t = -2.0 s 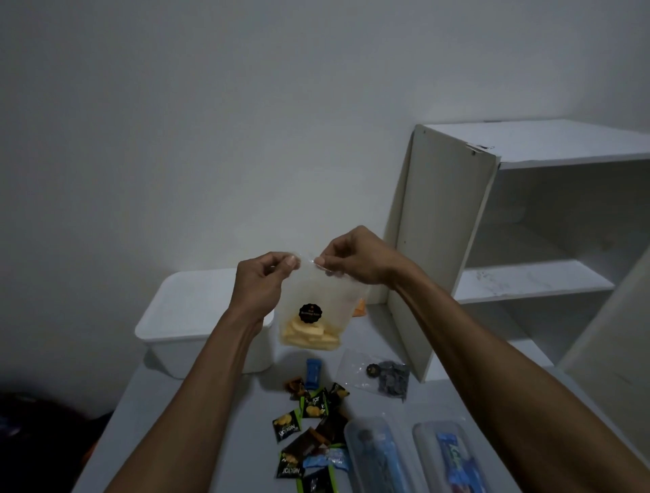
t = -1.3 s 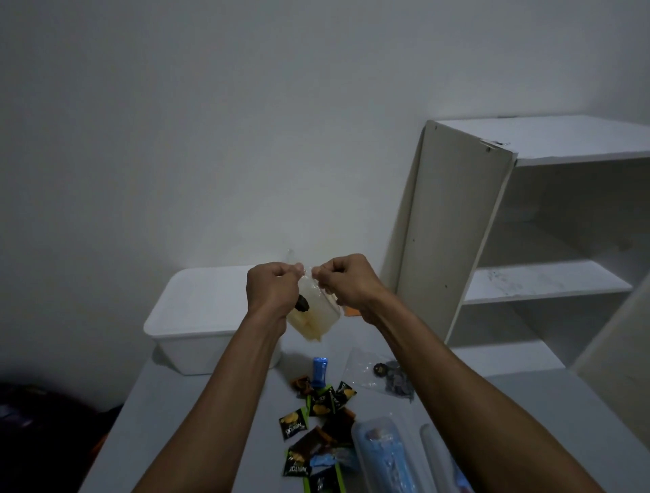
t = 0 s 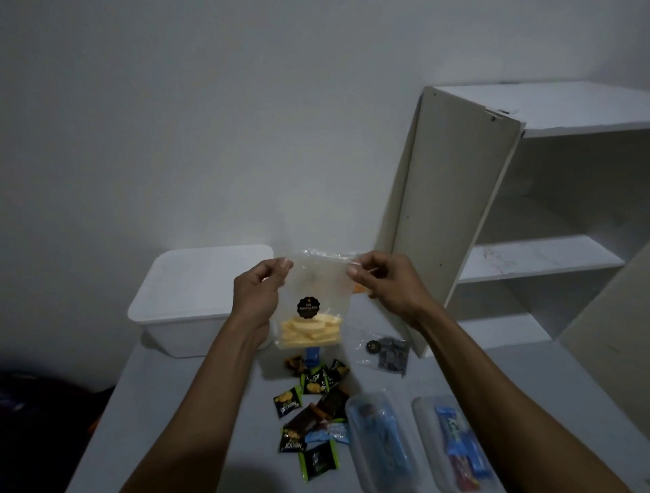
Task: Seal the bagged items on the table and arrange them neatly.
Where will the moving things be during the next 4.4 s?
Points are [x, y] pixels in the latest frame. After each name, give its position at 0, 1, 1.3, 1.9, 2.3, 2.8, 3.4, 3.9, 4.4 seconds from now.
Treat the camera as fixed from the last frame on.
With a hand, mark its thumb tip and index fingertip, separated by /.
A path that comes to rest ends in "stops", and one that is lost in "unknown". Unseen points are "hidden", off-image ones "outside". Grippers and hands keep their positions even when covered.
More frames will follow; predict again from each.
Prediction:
clear bag of dark snacks: [378, 350] [378, 350] [378, 350] [364, 349] [367, 360] [361, 335] [333, 290] [332, 283] [355, 279]
left hand: [288, 260]/[291, 261] [299, 265]/[300, 264] [297, 265]/[293, 266] [349, 337]/[336, 341] [343, 350]/[345, 355] [339, 319]/[346, 317] [300, 258]/[301, 259] [313, 247]/[313, 248] [333, 238]/[338, 242]
right hand: [352, 267]/[351, 268] [336, 259]/[338, 262] [332, 256]/[335, 258] [365, 329]/[366, 318] [374, 336]/[369, 325] [363, 317]/[361, 299] [341, 254]/[345, 258] [338, 242]/[339, 244] [344, 239]/[347, 237]

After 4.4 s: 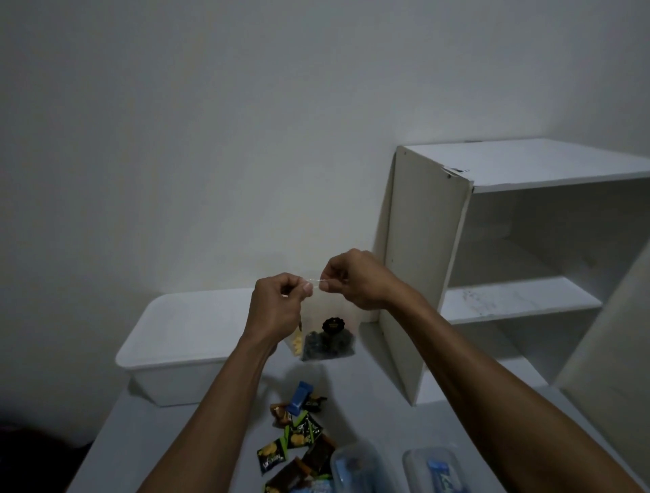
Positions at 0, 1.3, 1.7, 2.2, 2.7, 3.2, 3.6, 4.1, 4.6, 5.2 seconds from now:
clear bag of dark snacks: [329, 322] [332, 313] [334, 304] [330, 304] [331, 319] [319, 320] [308, 315] [317, 327] [313, 320] [319, 337]
left hand: [308, 283]/[312, 287] [309, 269]/[313, 273] [308, 268]/[310, 272] [298, 266]/[300, 269] [312, 275]/[317, 278] [304, 275]/[307, 281] [298, 274]/[299, 276] [306, 290]/[310, 296] [307, 297]/[313, 299] [293, 286]/[297, 284]
right hand: [318, 284]/[322, 283] [333, 268]/[338, 271] [341, 264]/[345, 267] [345, 263]/[351, 270] [330, 271]/[336, 284] [316, 279]/[320, 291] [321, 286]/[323, 298] [318, 293]/[320, 307] [317, 293]/[317, 305] [335, 289]/[337, 300]

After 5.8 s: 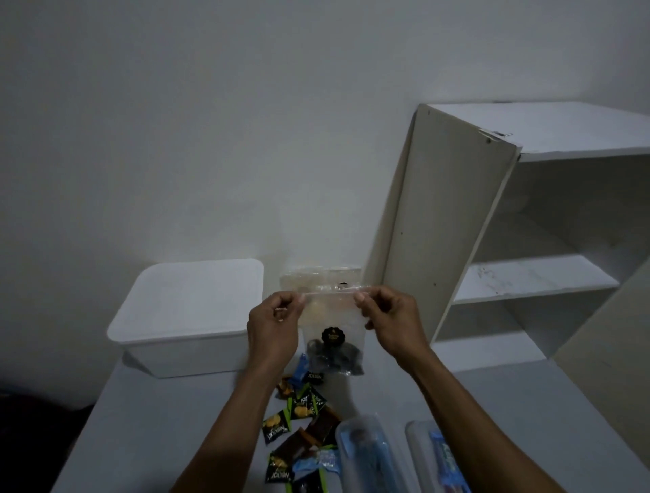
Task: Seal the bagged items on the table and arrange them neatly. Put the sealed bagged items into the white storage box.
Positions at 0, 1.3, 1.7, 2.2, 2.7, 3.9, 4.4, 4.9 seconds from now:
clear bag of dark snacks: [333, 333] [354, 294] stops
white storage box lid: [190, 299] [190, 299] [190, 299] [190, 299] [190, 299] [167, 282] [108, 435] [165, 470]
left hand: [303, 293]/[306, 298] [340, 268]/[339, 270] [342, 269]/[334, 270] [291, 290]/[285, 286] [144, 346]/[135, 341] [129, 297]/[102, 284] [38, 484]/[17, 447] outside/[89, 481]
right hand: [358, 296]/[356, 301] [371, 269]/[370, 271] [370, 271]/[375, 275] [336, 284]/[340, 281] [234, 324]/[250, 311] [217, 287]/[245, 272] [170, 445]/[213, 410] [206, 476]/[243, 453]

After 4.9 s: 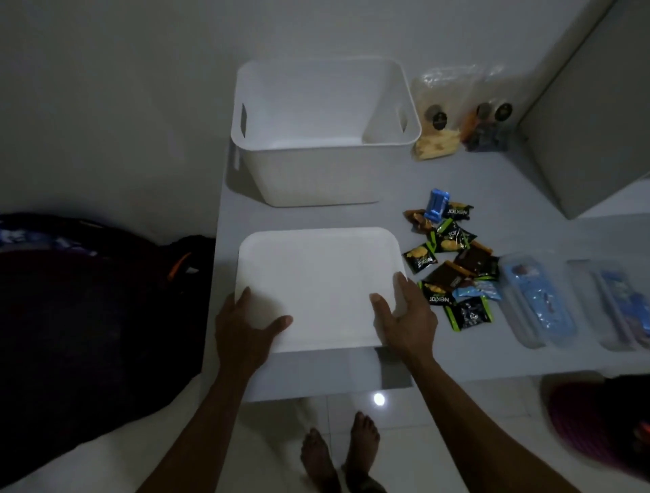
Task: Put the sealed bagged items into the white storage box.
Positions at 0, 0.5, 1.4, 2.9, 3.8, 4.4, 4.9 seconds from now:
larger clear bag of yellow snacks: [439, 118] [439, 118] [439, 118] [448, 120] [481, 73] [359, 23] [344, 103]
clear bag of dark snacks: [496, 118] [496, 118] [496, 118] [500, 118] [549, 71] outside [362, 113]
white storage box lid: [321, 289] [324, 287] [342, 251] stops
left hand: [293, 317]/[247, 294] [292, 315]/[249, 290] [427, 226]/[391, 199] [442, 88]/[427, 73] outside/[487, 9] outside [346, 39]/[340, 45]
right hand: [375, 295]/[400, 278] [377, 297]/[398, 279] [522, 227]/[527, 208] [541, 87]/[554, 62] [598, 15]/[589, 17] outside [374, 68]/[376, 68]

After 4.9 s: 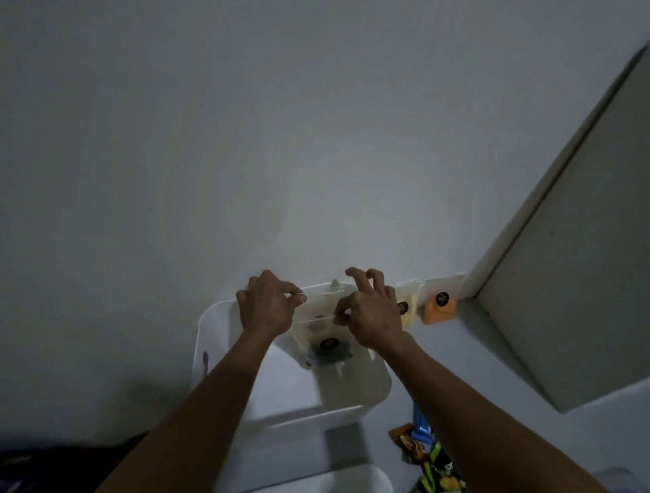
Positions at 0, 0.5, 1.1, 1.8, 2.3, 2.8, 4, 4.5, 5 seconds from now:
smaller clear bag of pale yellow snacks: [405, 305] [405, 305] [405, 305] [405, 305] [414, 308] [416, 307] [434, 302] [320, 345] [322, 342]
clear bag of orange snacks: [441, 300] [441, 300] [441, 300] [441, 300] [440, 304] [440, 312] [491, 299] [398, 354] [337, 371]
left hand: [304, 291]/[299, 293] [301, 296]/[297, 296] [303, 285]/[292, 281] [406, 301]/[381, 306] [404, 305]/[400, 304] [406, 298]/[405, 298] [424, 277]/[425, 279] [295, 308]/[295, 307] [315, 328]/[311, 327]
right hand: [333, 318]/[336, 312] [331, 308]/[335, 302] [379, 308]/[389, 289] [470, 296]/[475, 285] [461, 301]/[459, 291] [441, 300]/[450, 287] [498, 279]/[495, 275] [408, 296]/[414, 289] [345, 351]/[347, 349]

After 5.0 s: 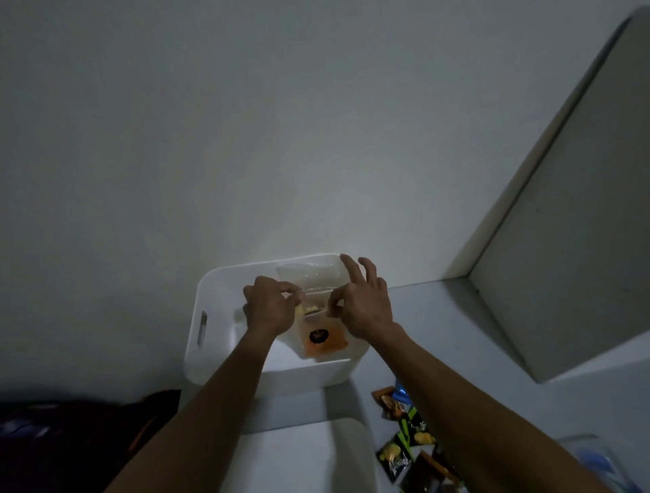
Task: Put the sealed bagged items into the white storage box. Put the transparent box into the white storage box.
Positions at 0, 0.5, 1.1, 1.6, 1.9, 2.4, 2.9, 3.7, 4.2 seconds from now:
transparent box with blue and red packets: [596, 462] [596, 462] [596, 462] [596, 462] [596, 462] [588, 489] [549, 486] outside [505, 469]
left hand: [302, 292]/[299, 291] [308, 301]/[303, 299] [333, 325]/[329, 318] outside/[559, 469] outside outside outside outside outside/[538, 483]
right hand: [329, 313]/[331, 311] [331, 308]/[335, 311] [390, 341]/[396, 323] outside outside outside outside outside/[587, 471] outside/[591, 454]

